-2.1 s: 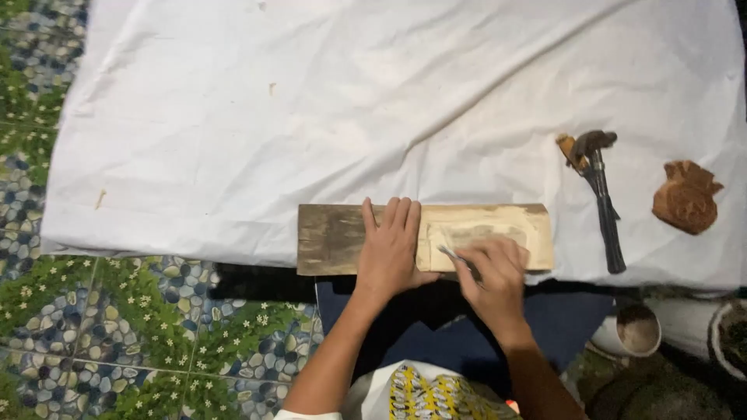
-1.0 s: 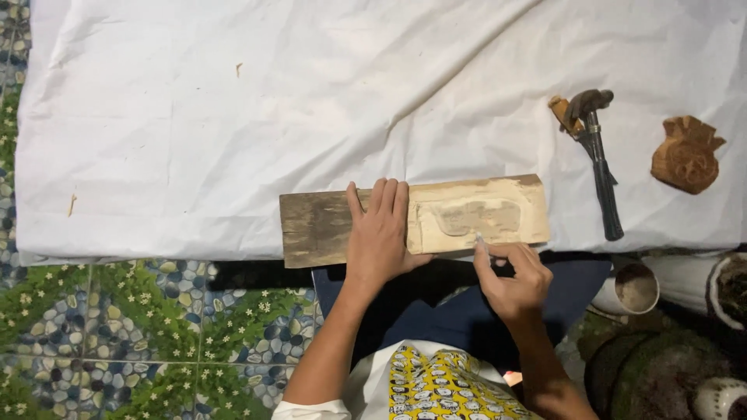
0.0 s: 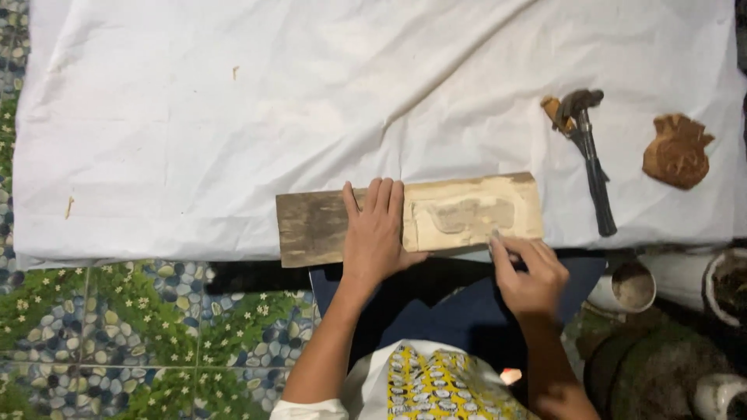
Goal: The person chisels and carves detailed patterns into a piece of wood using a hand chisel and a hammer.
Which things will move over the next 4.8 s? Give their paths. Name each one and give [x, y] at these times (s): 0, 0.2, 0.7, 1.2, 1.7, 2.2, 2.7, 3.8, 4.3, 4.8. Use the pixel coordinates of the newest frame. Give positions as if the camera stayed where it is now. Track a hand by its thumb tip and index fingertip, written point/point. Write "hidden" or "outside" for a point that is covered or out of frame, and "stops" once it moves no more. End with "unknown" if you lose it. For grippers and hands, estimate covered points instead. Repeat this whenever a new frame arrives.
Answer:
small grey carving tool: [497, 239] [499, 259] [516, 241] [526, 203] [517, 199] [508, 201] [473, 199] [457, 203] [461, 200] [457, 195]
right hand: [494, 238]/[498, 246] [488, 255]/[498, 260] [514, 239]/[519, 249] [521, 202]/[530, 205] [515, 199]/[522, 201] [509, 203]/[510, 196] [478, 200]/[474, 194] [464, 201]/[459, 200] [466, 197]/[461, 193] [463, 197]/[450, 192]

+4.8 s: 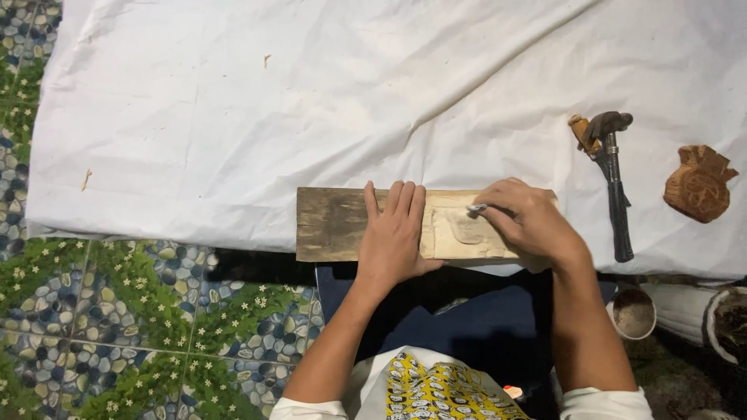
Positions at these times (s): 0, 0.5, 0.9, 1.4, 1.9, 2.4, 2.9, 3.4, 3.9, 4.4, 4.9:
small grey carving tool: [479, 209] [482, 204] [464, 213] [460, 212] [456, 208] [446, 215] [446, 210] [448, 212] [450, 212] [446, 208] [459, 234]
right hand: [485, 211]/[472, 205] [488, 208]/[477, 204] [472, 213]/[461, 209] [466, 212]/[459, 210] [465, 208]/[460, 208] [453, 212]/[446, 208] [445, 213]/[453, 220] [445, 217]/[457, 228] [449, 217]/[456, 226] [448, 215]/[453, 220] [461, 241]/[465, 249]

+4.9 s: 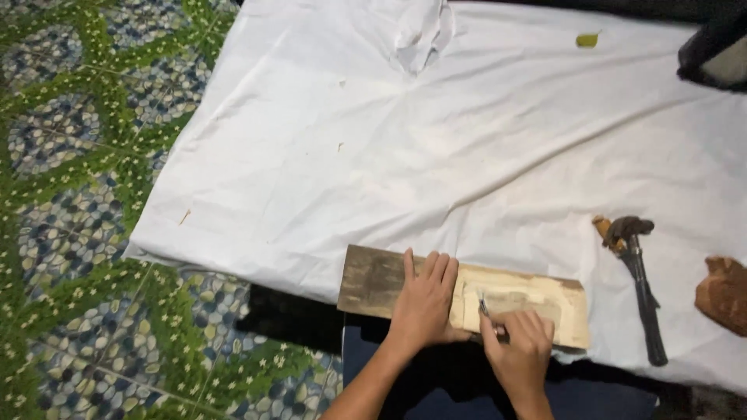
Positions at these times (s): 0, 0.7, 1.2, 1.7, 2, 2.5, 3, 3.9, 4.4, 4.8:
small grey carving tool: [484, 309] [483, 291] [487, 306] [481, 302] [473, 291] [471, 291] [468, 290] [467, 281] [475, 286] [481, 294]
partly carved wooden plank: [462, 297] [466, 294] [464, 293] [456, 288] [455, 286] [446, 279] [447, 281] [454, 281] [456, 276] [459, 282]
left hand: [468, 336]/[449, 262] [469, 335]/[456, 259] [470, 330]/[451, 259] [461, 326]/[445, 255] [461, 327]/[445, 253] [455, 317]/[438, 246] [461, 311]/[439, 247] [458, 318]/[443, 246] [461, 314]/[440, 237] [463, 315]/[443, 246]
right hand: [487, 317]/[490, 325] [485, 297]/[487, 310] [489, 317]/[494, 317] [484, 314]/[488, 315] [476, 301]/[481, 305] [477, 300]/[481, 303] [473, 300]/[476, 305] [474, 292]/[478, 296] [479, 296]/[483, 296] [485, 300]/[489, 305]

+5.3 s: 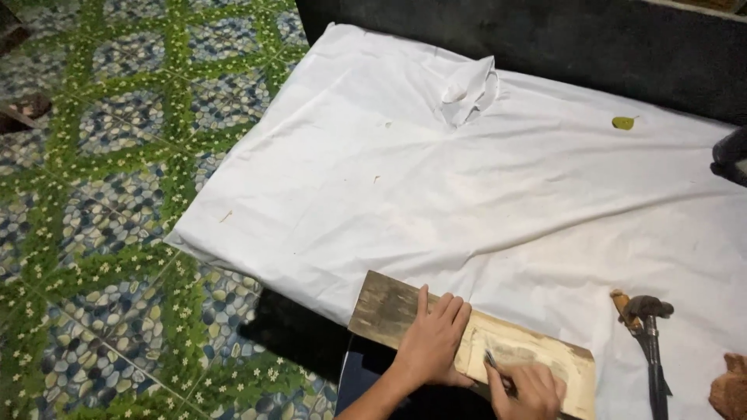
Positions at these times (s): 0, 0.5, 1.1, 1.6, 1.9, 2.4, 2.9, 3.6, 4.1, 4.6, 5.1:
small grey carving tool: [491, 360] [485, 350] [501, 368] [487, 357] [489, 360] [511, 374] [502, 371] [494, 376] [510, 381] [518, 369] [550, 365]
left hand: [469, 383]/[461, 307] [471, 385]/[461, 305] [472, 386]/[462, 308] [474, 380]/[462, 304] [474, 383]/[463, 304] [476, 383]/[464, 305] [476, 389]/[464, 309] [480, 390]/[469, 318] [481, 394]/[466, 311] [478, 381]/[465, 304] [463, 353]/[470, 321]
right hand: [492, 368]/[495, 371] [490, 361]/[493, 361] [502, 378]/[505, 376] [494, 370]/[496, 360] [497, 371]/[498, 361] [517, 387]/[518, 376] [509, 382]/[510, 374] [504, 388]/[503, 372] [518, 394]/[515, 379] [518, 382]/[525, 371] [551, 370]/[554, 358]

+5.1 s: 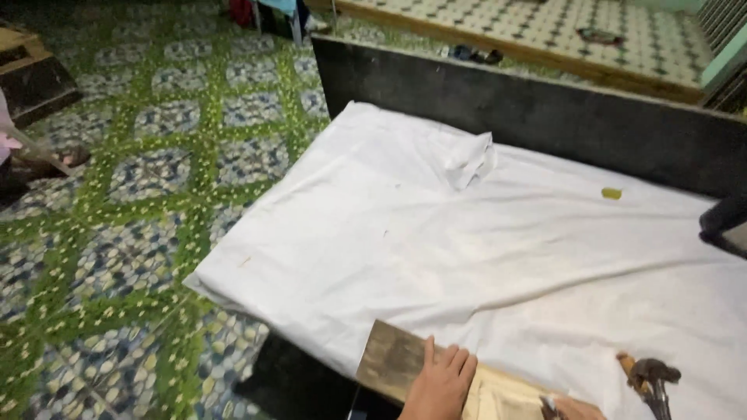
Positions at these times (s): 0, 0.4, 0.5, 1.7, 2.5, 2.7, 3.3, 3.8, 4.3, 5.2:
small grey carving tool: [549, 407] [562, 393] [551, 372] [559, 351] [564, 356] [560, 350] [570, 369] [559, 361] [574, 375] [564, 368]
partly carved wooden plank: [476, 393] [481, 367] [487, 353] [462, 339] [467, 339] stops
left hand: [461, 389]/[468, 356] [479, 409]/[471, 330] [482, 393]/[479, 316] [463, 381]/[462, 307] [472, 381]/[465, 304] stops
right hand: [550, 413]/[552, 400] [561, 405]/[563, 393] [559, 383]/[559, 373] [554, 350]/[561, 355] [555, 354]/[564, 359] [557, 357]/[563, 353] [567, 375]/[572, 371] [559, 371]/[562, 363] [572, 383]/[580, 382] [574, 385]/[574, 369]

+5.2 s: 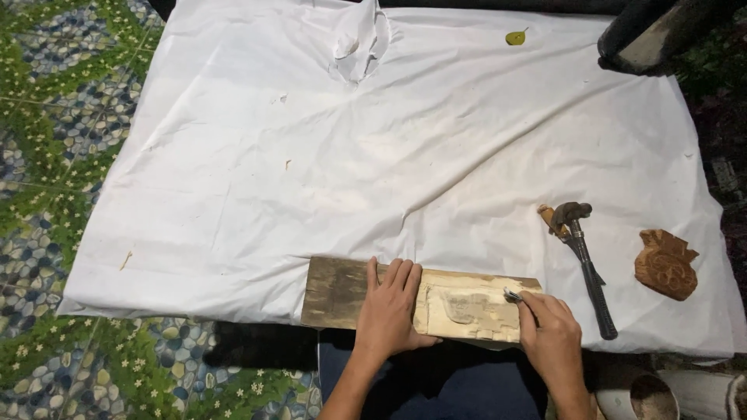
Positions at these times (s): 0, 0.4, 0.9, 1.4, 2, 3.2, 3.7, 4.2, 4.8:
small grey carving tool: [514, 297] [520, 300] [517, 299] [520, 301] [517, 301] [513, 293] [517, 302] [503, 298] [492, 300]
right hand: [524, 311]/[522, 296] [526, 313]/[528, 301] [528, 314]/[528, 301] [527, 315]/[529, 304] [526, 313]/[527, 301] [522, 306]/[523, 294] [521, 304]/[521, 301] [510, 302]/[507, 297] [498, 300]/[494, 294]

